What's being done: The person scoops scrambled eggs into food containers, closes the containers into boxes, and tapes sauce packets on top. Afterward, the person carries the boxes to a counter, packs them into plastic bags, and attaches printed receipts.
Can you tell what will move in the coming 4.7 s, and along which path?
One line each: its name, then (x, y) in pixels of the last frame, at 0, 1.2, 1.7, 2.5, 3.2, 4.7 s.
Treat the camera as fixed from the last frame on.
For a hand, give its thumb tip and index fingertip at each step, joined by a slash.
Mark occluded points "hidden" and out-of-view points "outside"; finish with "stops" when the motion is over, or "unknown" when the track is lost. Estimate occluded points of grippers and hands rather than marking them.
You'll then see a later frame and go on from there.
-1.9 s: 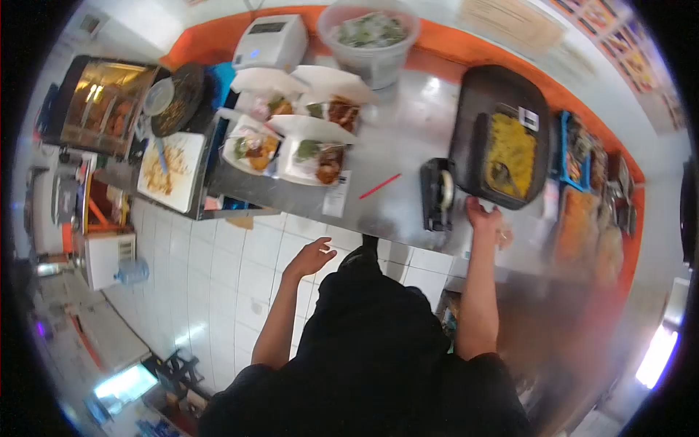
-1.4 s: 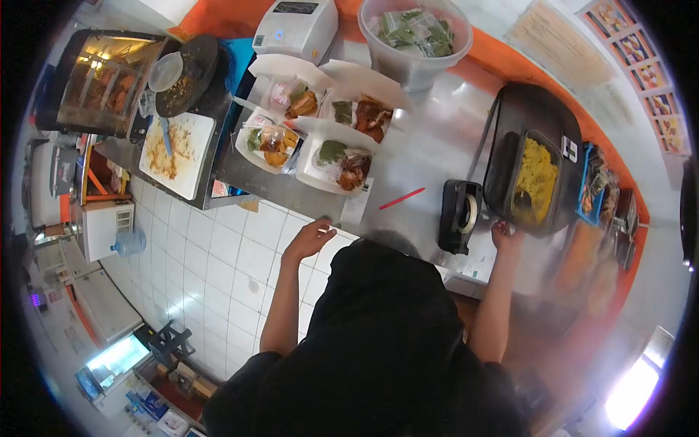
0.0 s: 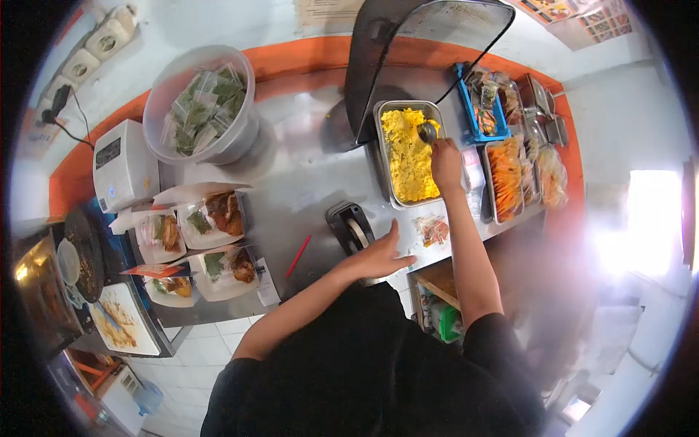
metal serving spoon: (428, 134) (423, 172) (286, 198) (337, 162) (395, 117) (426, 168)
left hand: (413, 255)/(395, 219) (409, 214)/(403, 202) (267, 298)/(269, 276) (365, 276)/(368, 253) (420, 214)/(403, 198) (419, 220)/(407, 208)
right hand: (435, 147)/(434, 144) (435, 180)/(430, 176) (296, 211)/(292, 206) (351, 178)/(347, 169) (413, 132)/(407, 122) (436, 173)/(430, 170)

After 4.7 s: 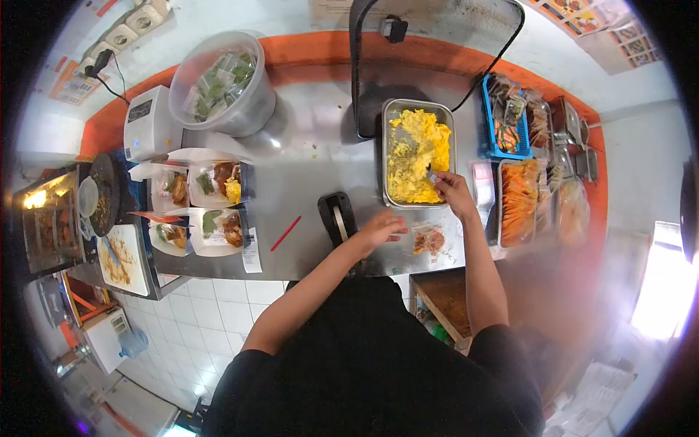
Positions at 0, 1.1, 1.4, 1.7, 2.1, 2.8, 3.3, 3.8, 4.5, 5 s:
metal serving spoon: (429, 173) (262, 239) (220, 237) (227, 235) (340, 178) (428, 119) (404, 135) (405, 155) (422, 182) (432, 174)
left hand: (402, 221)/(397, 207) (222, 272)/(214, 256) (203, 268)/(202, 258) (228, 294)/(231, 288) (309, 294)/(318, 284) (414, 219)/(388, 202) (414, 220)/(398, 197) (413, 217)/(401, 199) (412, 225)/(399, 201) (405, 240)/(402, 215)
right hand: (435, 178)/(430, 174) (278, 249)/(273, 239) (236, 246)/(231, 238) (237, 244)/(235, 237) (351, 196)/(348, 191) (430, 141)/(427, 128) (417, 150)/(412, 142) (421, 169)/(415, 164) (428, 188)/(423, 184) (436, 181)/(432, 178)

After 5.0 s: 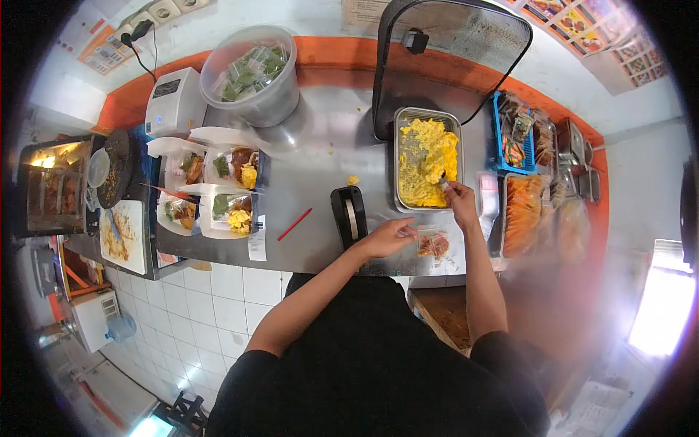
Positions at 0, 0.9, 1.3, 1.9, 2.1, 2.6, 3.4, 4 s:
metal serving spoon: (441, 178) (310, 159) (180, 159) (202, 152) (333, 130) (433, 131) (423, 131) (422, 140)
left hand: (413, 236)/(411, 213) (223, 198)/(218, 175) (229, 237)/(222, 213) (235, 228)/(232, 203) (306, 233)/(310, 211) (419, 225)/(401, 195) (415, 225)/(400, 194) (414, 223)/(398, 191)
right hand: (444, 185)/(441, 182) (325, 166)/(321, 162) (191, 162)/(190, 159) (212, 159)/(212, 156) (347, 144)/(345, 137) (428, 150)/(429, 146) (420, 144)/(418, 140) (434, 159)/(431, 156)

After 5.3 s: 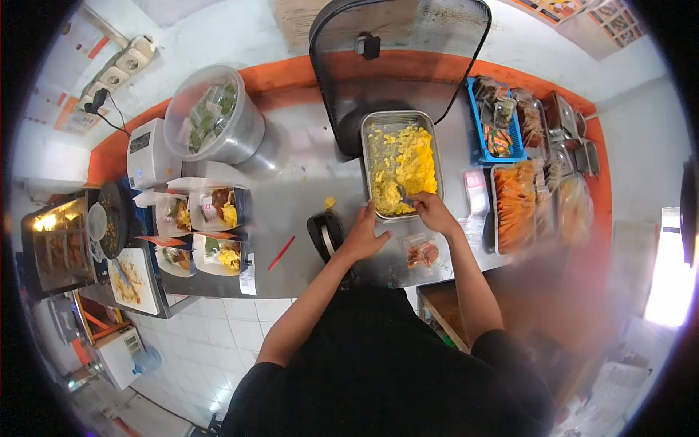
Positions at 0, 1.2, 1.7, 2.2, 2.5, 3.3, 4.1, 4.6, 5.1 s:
metal serving spoon: (402, 194) (366, 194) (180, 252) (190, 254) (342, 192) (400, 189) stops
red pen: (282, 252) (282, 252) (282, 252) (282, 252) (282, 252) (282, 252) (282, 252) (277, 268) (268, 288)
left hand: (390, 231)/(370, 197) (276, 302)/(278, 276) (182, 317)/(184, 307) (185, 309)/(191, 300) (228, 294)/(234, 286) (324, 204)/(326, 201) (176, 273)/(165, 261) (248, 296)/(252, 288) (249, 298)/(254, 286)
right hand: (414, 203)/(407, 198) (360, 209)/(353, 202) (177, 267)/(170, 260) (183, 266)/(184, 262) (329, 220)/(330, 211) (421, 242)/(421, 230) (268, 266)/(264, 257) (274, 272)/(276, 265) (262, 284)/(262, 282)

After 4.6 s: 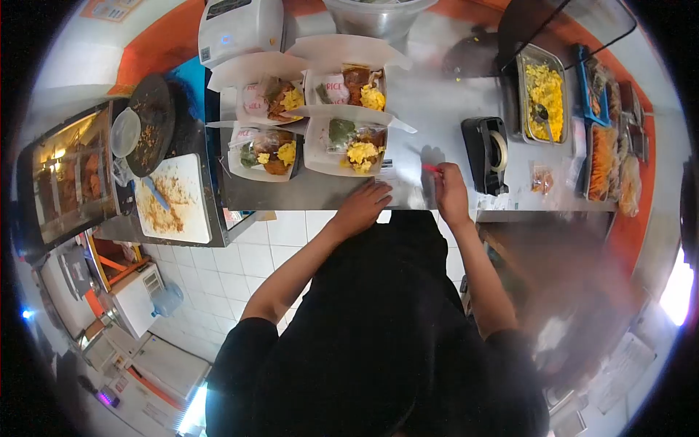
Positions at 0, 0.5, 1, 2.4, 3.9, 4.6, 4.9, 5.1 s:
orange Mang Katsu food box: (347, 144) (347, 144) (347, 144) (383, 139) (389, 149) (399, 146) stops
red pen: (434, 169) (417, 193) (412, 191) (428, 164) stops
white printed receipt: (386, 175) (395, 169) (394, 169) (434, 162) stops
left hand: (382, 206)/(389, 194) (383, 207)/(394, 191) (379, 209)/(389, 195) (348, 171)/(341, 145) (363, 173)/(370, 145) (394, 166)/(406, 138) stops
right hand: (436, 173)/(440, 165) (413, 189)/(413, 186) (408, 188)/(407, 185) (424, 125)/(420, 93) (415, 173)/(412, 147) (504, 179)/(499, 185) (504, 201)/(500, 204) (493, 205)/(496, 209)

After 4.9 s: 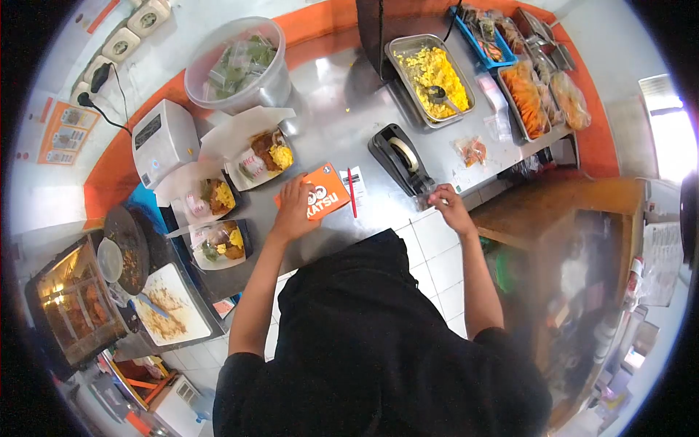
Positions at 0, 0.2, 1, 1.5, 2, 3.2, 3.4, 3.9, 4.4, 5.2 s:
orange Mang Katsu food box: (220, 244) (220, 244) (220, 244) (215, 242) (247, 249) (253, 249) (251, 249) (250, 254) (260, 222) (321, 196)
left hand: (318, 212)/(313, 187) (321, 213)/(314, 189) (316, 223)/(309, 196) (191, 267)/(175, 257) (236, 282)/(206, 265) (247, 270)/(236, 248) (257, 270)/(240, 247) (263, 276)/(240, 255) (278, 249)/(243, 228) (313, 225)/(303, 191)
right hand: (433, 192)/(432, 196) (429, 201)/(433, 203) (332, 218)/(341, 218) (227, 256)/(207, 232) (242, 265)/(236, 240) (274, 257)/(263, 247) (306, 230)/(303, 222) (439, 184)/(434, 190) (402, 212)/(404, 215) (348, 215)/(352, 210)

